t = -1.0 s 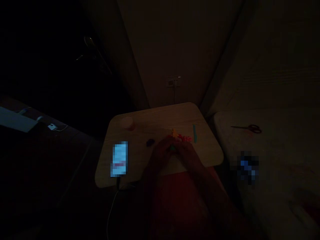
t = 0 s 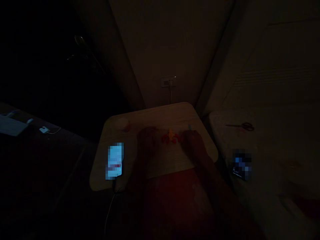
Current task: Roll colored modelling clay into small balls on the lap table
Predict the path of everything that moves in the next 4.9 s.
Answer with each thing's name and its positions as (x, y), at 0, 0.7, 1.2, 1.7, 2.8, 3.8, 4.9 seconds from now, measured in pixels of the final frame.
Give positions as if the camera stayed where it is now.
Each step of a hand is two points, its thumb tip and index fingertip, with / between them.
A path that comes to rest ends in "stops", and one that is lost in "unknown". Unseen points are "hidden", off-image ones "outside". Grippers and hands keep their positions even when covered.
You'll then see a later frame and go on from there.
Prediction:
dark purple clay lump: hidden (142, 143) (148, 146) (113, 122) (124, 121) (117, 120) (160, 145)
left hand: (153, 140)/(158, 130) (145, 141)/(146, 143) (145, 140)/(149, 144) (116, 122)/(112, 114) (124, 125)/(123, 127) (117, 121)/(118, 118) (157, 140)/(160, 140)
right hand: (183, 139)/(182, 138) (180, 135)/(177, 142) (175, 135)/(172, 145) (181, 135)/(181, 143) (182, 137)/(182, 142) (182, 138)/(182, 143) (180, 129)/(180, 125)

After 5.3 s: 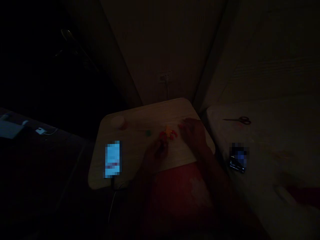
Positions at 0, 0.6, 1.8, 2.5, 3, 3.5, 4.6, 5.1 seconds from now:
dark purple clay lump: (161, 147) (158, 144) hidden (157, 140) (156, 141) (157, 141) stops
orange clay pieces: (169, 131) (169, 131) (169, 133) (168, 133) (171, 132) (170, 132) (172, 128) (178, 126)
left hand: (161, 141)/(164, 142) (165, 147)/(160, 144) (163, 138)/(161, 133) (164, 138)/(163, 138) (164, 139)/(164, 138) (164, 139)/(165, 139) (168, 139)/(168, 138) (164, 138)/(163, 131)
right hand: (183, 125)/(182, 122) (169, 136)/(166, 136) (172, 133)/(170, 133) (170, 134)/(170, 131) (168, 135)/(169, 137) (169, 135)/(170, 138) (168, 131)/(172, 136) (175, 125)/(175, 130)

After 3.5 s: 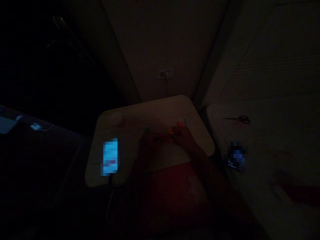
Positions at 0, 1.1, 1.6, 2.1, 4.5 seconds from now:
dark purple clay lump: (156, 139) (159, 139) (158, 138) (157, 138) (146, 138)
orange clay pieces: (170, 130) (172, 126) (178, 124) (175, 125) (164, 126)
left hand: (164, 137)/(164, 137) (168, 137)/(167, 136) (163, 136)/(162, 129) (165, 135)/(166, 135) (154, 137)/(152, 135)
right hand: (168, 133)/(169, 136) (167, 129)/(171, 135) (175, 123)/(175, 128) (173, 124)/(173, 130) (174, 123)/(177, 128)

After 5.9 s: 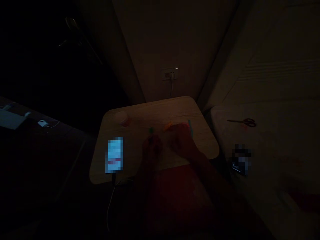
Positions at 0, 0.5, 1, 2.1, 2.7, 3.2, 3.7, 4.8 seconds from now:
dark purple clay lump: (157, 149) (163, 138) (167, 141) hidden hidden (168, 142) hidden hidden
red clay: hidden hidden hidden hidden hidden hidden (168, 142) (174, 139)
left hand: (158, 136)/(157, 141) (162, 139)/(163, 131) (167, 141)/(164, 133) (165, 142)/(163, 134) (166, 143)/(165, 136) (163, 143)/(162, 131) (166, 146)/(167, 137) (168, 148)/(169, 134)
right hand: (173, 142)/(168, 132) (162, 142)/(163, 135) (168, 144)/(165, 134) (166, 141)/(163, 133) (169, 139)/(166, 132) (165, 138)/(161, 138) (166, 143)/(162, 143) (164, 144)/(165, 150)

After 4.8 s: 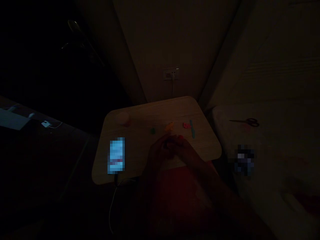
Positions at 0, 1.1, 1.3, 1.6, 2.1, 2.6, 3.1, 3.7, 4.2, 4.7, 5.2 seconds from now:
left hand: (170, 149)/(170, 135) (169, 147)/(170, 145) (168, 146)/(171, 143) (171, 149)/(173, 137) (170, 150)/(171, 142) (170, 149)/(173, 141) (173, 154)/(172, 134) (169, 145)/(175, 140) (171, 148)/(170, 134) (171, 147)/(170, 139) (173, 149)/(174, 138)
right hand: (166, 144)/(167, 151) (170, 144)/(167, 154) (166, 145)/(168, 157) (168, 145)/(170, 153) (165, 146)/(166, 157) (165, 146)/(167, 153) (167, 142)/(169, 154) (167, 142)/(169, 157) (167, 143)/(167, 150) (169, 142)/(169, 150) (170, 146)/(171, 150)

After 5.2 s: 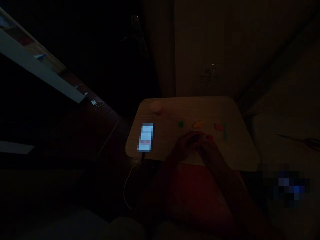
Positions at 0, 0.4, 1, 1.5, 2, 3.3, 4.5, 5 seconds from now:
left hand: (201, 144)/(203, 133) (202, 147)/(203, 136) (199, 142)/(201, 138) (195, 139)/(200, 138) (202, 147)/(202, 135) (199, 146)/(198, 131) (195, 142)/(201, 135) (194, 144)/(199, 136)
right hand: (198, 139)/(197, 144) (198, 140)/(199, 148) (199, 138)/(194, 148) (196, 139)/(191, 148) (196, 140)/(194, 147) (195, 140)/(191, 145) (191, 138)/(190, 146) (194, 141)/(190, 149)

